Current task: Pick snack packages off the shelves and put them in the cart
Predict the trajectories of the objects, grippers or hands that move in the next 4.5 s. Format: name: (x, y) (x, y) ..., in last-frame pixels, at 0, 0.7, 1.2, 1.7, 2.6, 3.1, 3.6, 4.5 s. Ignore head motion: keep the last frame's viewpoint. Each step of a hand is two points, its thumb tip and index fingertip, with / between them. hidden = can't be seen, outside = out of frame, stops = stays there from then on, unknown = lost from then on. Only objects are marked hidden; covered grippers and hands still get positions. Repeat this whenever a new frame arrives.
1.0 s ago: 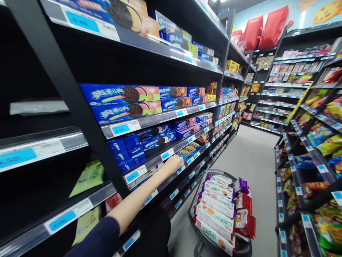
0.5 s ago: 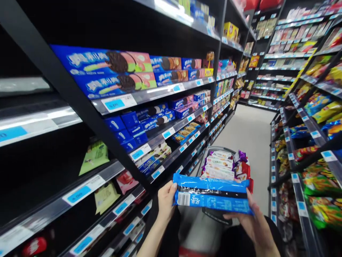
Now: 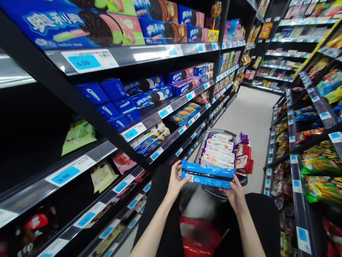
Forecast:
blue cookie packet: (208, 175) (210, 192) (206, 185) (204, 174) (174, 122) (171, 125) stops
blue Chips Ahoy packet with rainbow stripe: (179, 120) (179, 120) (179, 120) (179, 120) (179, 120) (182, 120) (185, 116) (204, 175)
left hand: (190, 177)/(182, 162) (194, 183)/(199, 181) (204, 183)/(200, 176) (189, 176)/(189, 169) unknown
right hand: (230, 182)/(230, 172) (232, 179)/(230, 172) (219, 188)/(218, 176) (224, 185)/(229, 171) (174, 124)/(175, 120) (177, 126)/(180, 120) (188, 115)/(190, 116) (224, 172)/(225, 167)

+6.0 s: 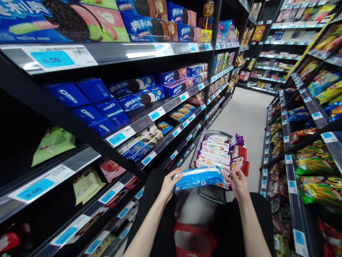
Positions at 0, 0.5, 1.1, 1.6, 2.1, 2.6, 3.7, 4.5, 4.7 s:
blue Chips Ahoy packet with rainbow stripe: (202, 178) (202, 178) (202, 179) (198, 180) (194, 184) (201, 190) (201, 192) (194, 177) (194, 177)
left hand: (184, 176)/(183, 174) (186, 179)/(186, 175) (185, 178)/(184, 174) (182, 177)/(181, 173) (186, 182)/(184, 176) (193, 189)/(193, 178) (191, 187)/(191, 181) (180, 176)/(179, 171) (180, 177)/(179, 172)
right hand: (230, 173)/(232, 175) (221, 175)/(221, 174) (222, 174)/(222, 177) (219, 176)/(219, 176) (203, 184)/(208, 184) (203, 183)/(203, 187) (196, 196)/(187, 193) (212, 183)/(206, 177) (209, 183)/(207, 181)

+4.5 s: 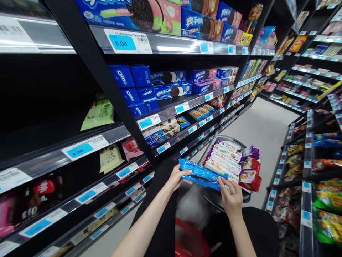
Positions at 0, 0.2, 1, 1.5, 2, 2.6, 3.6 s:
blue Chips Ahoy packet with rainbow stripe: (206, 176) (206, 176) (205, 181) (208, 180) (210, 178) (206, 175) (214, 183)
left hand: (193, 171)/(191, 166) (193, 172)/(192, 167) (194, 168)/(193, 167) (194, 170)/(194, 168) (190, 168)/(190, 165) (186, 159)/(192, 162) (197, 168)/(198, 173)
right hand: (222, 186)/(218, 180) (218, 186)/(216, 184) (222, 191)/(220, 191) (228, 195)/(227, 193) (239, 186)/(236, 178) (232, 184)/(229, 181) (238, 185)/(234, 179)

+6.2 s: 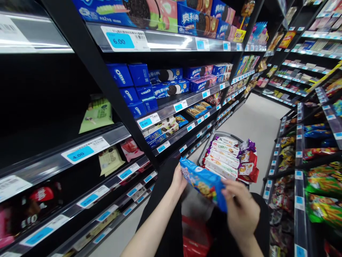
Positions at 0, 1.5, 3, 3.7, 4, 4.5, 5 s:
blue Chips Ahoy packet with rainbow stripe: (203, 183) (218, 184) (216, 175) (213, 174) (215, 176) stops
right hand: (224, 193)/(221, 192) (242, 182)/(243, 184) (237, 179)/(239, 184) unknown

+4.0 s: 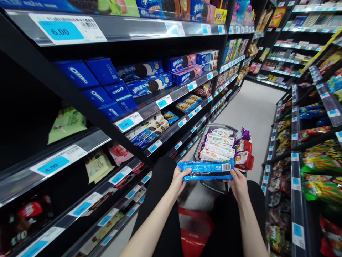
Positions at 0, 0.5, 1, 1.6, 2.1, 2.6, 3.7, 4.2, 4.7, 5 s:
blue Chips Ahoy packet with rainbow stripe: (206, 170) (206, 172) (208, 172) (208, 172) (209, 172) (206, 171) (204, 187) (203, 189) (217, 155) (216, 156)
left hand: (191, 169)/(187, 159) (179, 159)/(192, 163) (189, 170)/(189, 162) (184, 165)/(186, 157) (185, 163)/(189, 160) (186, 167)/(192, 172) (179, 163)/(184, 154) (181, 161)/(186, 156) (195, 174)/(196, 173) (194, 141)/(192, 140)
right hand: (230, 169)/(228, 166) (229, 175)/(228, 168) (234, 171)/(229, 163) (228, 185)/(230, 166) (226, 174)/(227, 162) (221, 166)/(219, 165) (227, 203)/(217, 200) (220, 199)/(217, 192) (230, 152)/(232, 155) (216, 156)/(217, 154)

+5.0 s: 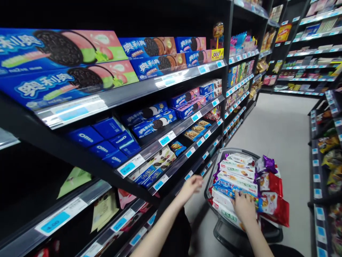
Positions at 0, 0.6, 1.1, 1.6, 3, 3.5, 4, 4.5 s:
blue Chips Ahoy cookie packet: (192, 135) (192, 134) (191, 134) (220, 198) (224, 233) (223, 242) (221, 249) (229, 252)
right hand: (234, 197)/(236, 192) (235, 195)/(234, 190) (235, 197)/(235, 190) (255, 202)/(241, 189) (225, 235)/(231, 219) (225, 235)/(232, 224) (223, 238)/(229, 225) (252, 229)/(250, 220)

